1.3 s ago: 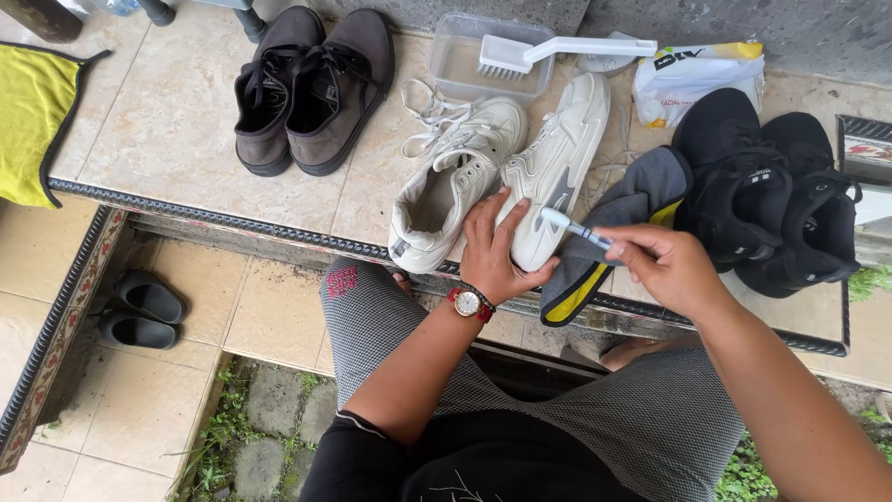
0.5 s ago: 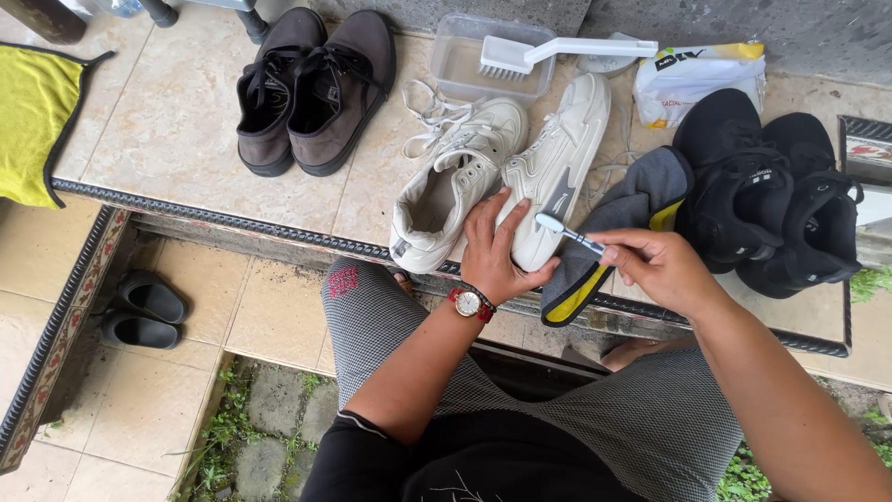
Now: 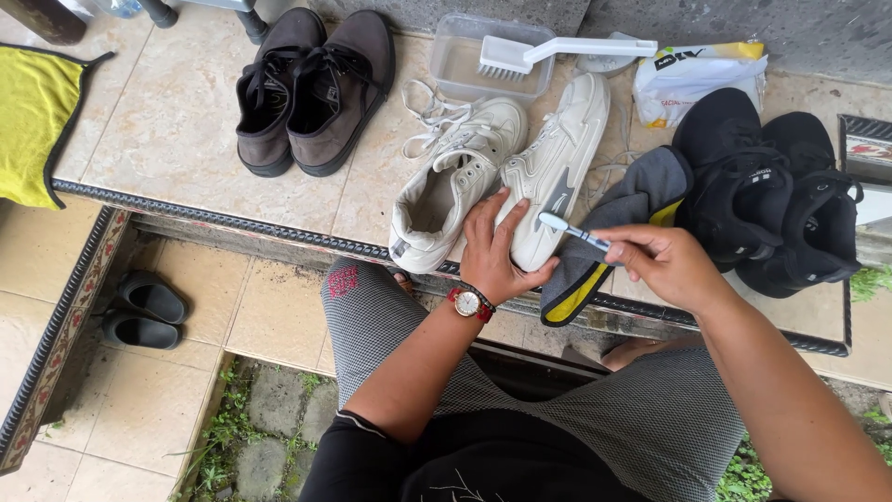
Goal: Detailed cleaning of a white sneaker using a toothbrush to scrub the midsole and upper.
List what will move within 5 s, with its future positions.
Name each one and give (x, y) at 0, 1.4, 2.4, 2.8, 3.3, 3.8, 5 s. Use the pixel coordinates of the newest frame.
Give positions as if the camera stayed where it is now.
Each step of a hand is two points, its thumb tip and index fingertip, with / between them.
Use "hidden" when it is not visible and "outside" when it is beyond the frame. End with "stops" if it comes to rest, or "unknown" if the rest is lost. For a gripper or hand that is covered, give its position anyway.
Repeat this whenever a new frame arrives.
light blue and white toothbrush: (590, 238) (598, 218) (592, 225) (595, 224) (590, 211) (594, 212) (600, 194)
right hand: (612, 248)/(600, 231) (610, 244)/(610, 212) (602, 255)/(604, 223) (605, 256)/(609, 224) (598, 243)/(602, 208) (602, 244)/(606, 212) (603, 225)/(613, 190)

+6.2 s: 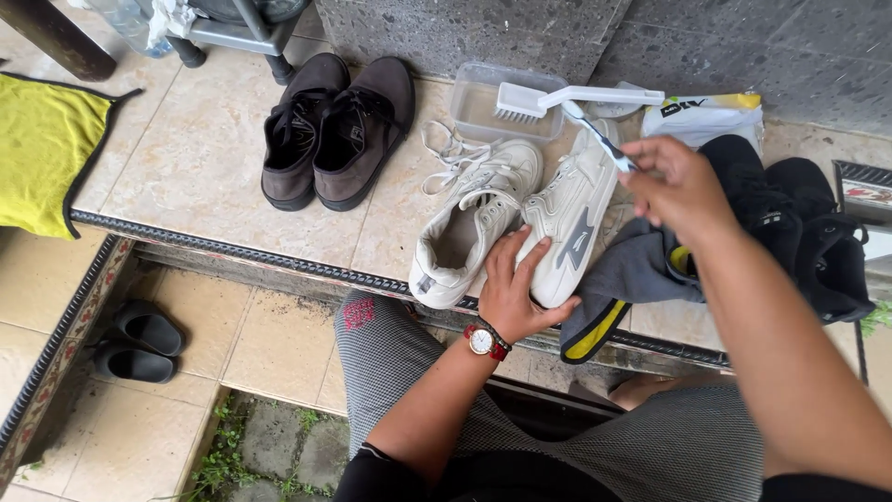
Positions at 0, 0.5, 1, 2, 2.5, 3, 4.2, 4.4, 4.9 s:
light blue and white toothbrush: (609, 145) (570, 123) (575, 120) (656, 203) (614, 263) (613, 268) (612, 267) (616, 247) (608, 264)
right hand: (628, 180)/(630, 144) (578, 128)/(577, 129) (591, 121)/(582, 119) (668, 247)/(675, 214) (621, 303)/(626, 270) (617, 306)/(623, 275) (620, 308)/(624, 278) (622, 284)/(626, 256) (616, 302)/(617, 272)

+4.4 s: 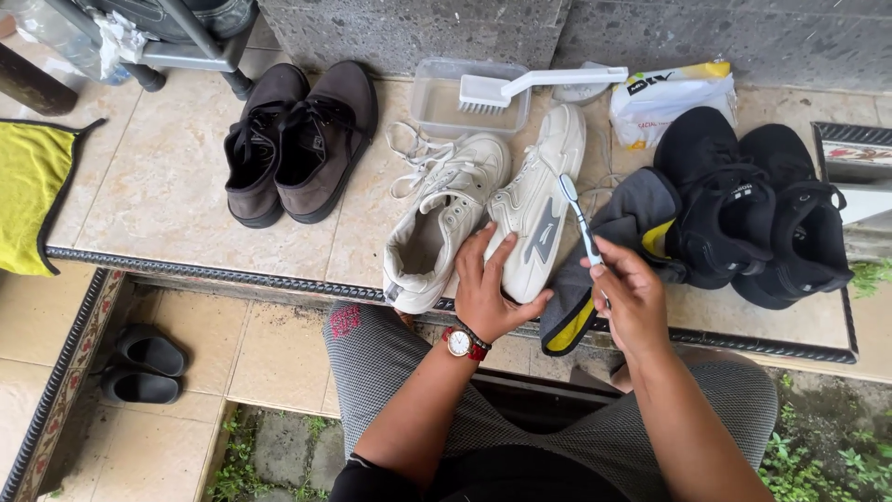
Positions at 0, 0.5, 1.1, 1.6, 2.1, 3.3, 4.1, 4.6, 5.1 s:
light blue and white toothbrush: (585, 231) (579, 249) (579, 248) (579, 254) (576, 250) (591, 237) (598, 180) (597, 187) (610, 174)
right hand: (594, 269)/(596, 239) (589, 288)/(588, 256) (589, 285)/(592, 255) (589, 292)/(590, 262) (583, 288)/(586, 258) (597, 278)/(600, 246) (604, 219)/(610, 183) (607, 223)/(608, 185) (624, 211)/(623, 175)

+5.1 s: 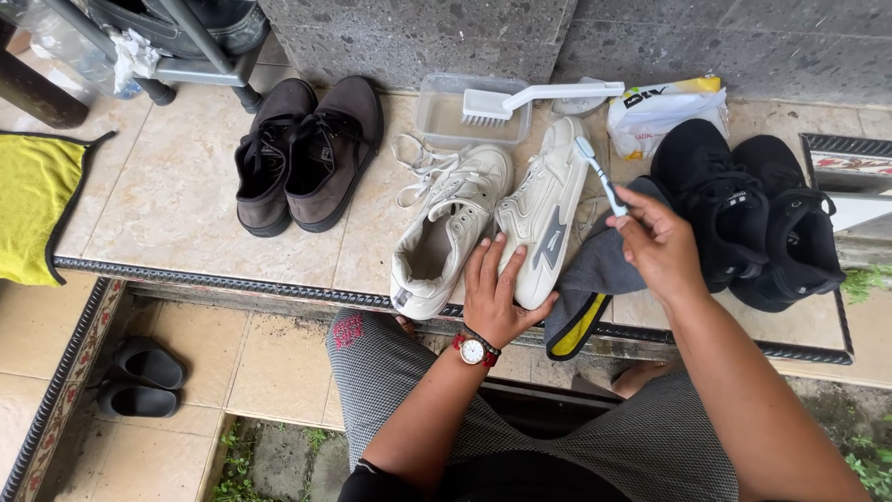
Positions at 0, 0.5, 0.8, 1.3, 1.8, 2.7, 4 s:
light blue and white toothbrush: (608, 185) (598, 195) (604, 185) (609, 162) (619, 146) (617, 136) (609, 181)
right hand: (622, 221)/(620, 186) (613, 226)/(610, 192) (618, 220)/(615, 187) (626, 193)/(622, 163) (656, 162)/(627, 143) (650, 150)/(626, 135) (619, 215)/(616, 181)

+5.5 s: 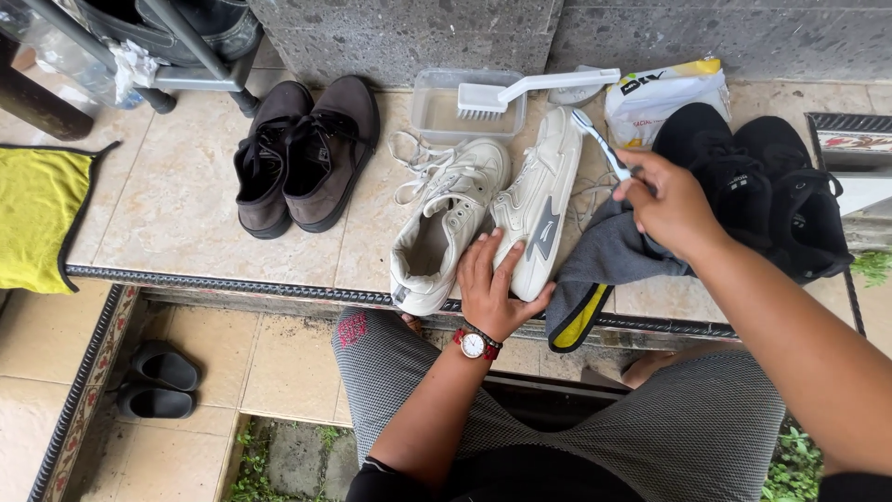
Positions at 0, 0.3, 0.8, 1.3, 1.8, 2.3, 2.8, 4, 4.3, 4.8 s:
light blue and white toothbrush: (609, 152) (617, 147) (616, 126) (615, 118) (614, 120) (615, 124) (608, 127) (606, 164) (607, 176) (599, 189)
right hand: (631, 185)/(619, 153) (639, 180)/(626, 151) (647, 140)/(624, 124) (652, 127)/(624, 118) (643, 140)/(625, 119) (643, 140)/(623, 124) (632, 142)/(615, 126) (626, 200)/(617, 167) (624, 212)/(616, 179) (616, 223)/(610, 187)

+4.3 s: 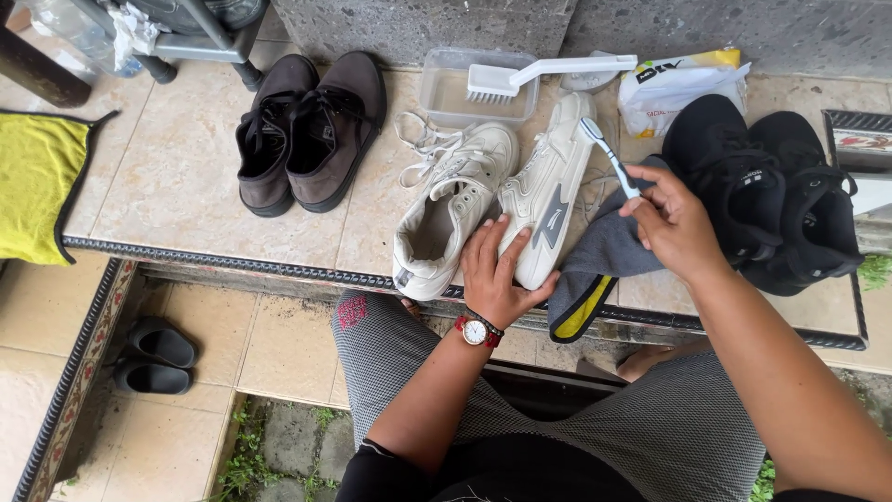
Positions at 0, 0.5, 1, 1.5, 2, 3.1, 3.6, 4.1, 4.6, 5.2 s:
light blue and white toothbrush: (617, 166) (608, 178) (606, 181) (598, 175) (594, 196) (591, 200) (587, 224) (585, 236) (590, 231) (586, 263)
right hand: (633, 203)/(626, 169) (624, 214)/(620, 176) (617, 220)/(619, 184) (604, 213)/(608, 182) (598, 236)/(604, 200) (597, 241)/(604, 206) (595, 266)/(597, 229) (596, 282)/(596, 243) (601, 268)/(602, 234) (609, 302)/(601, 265)

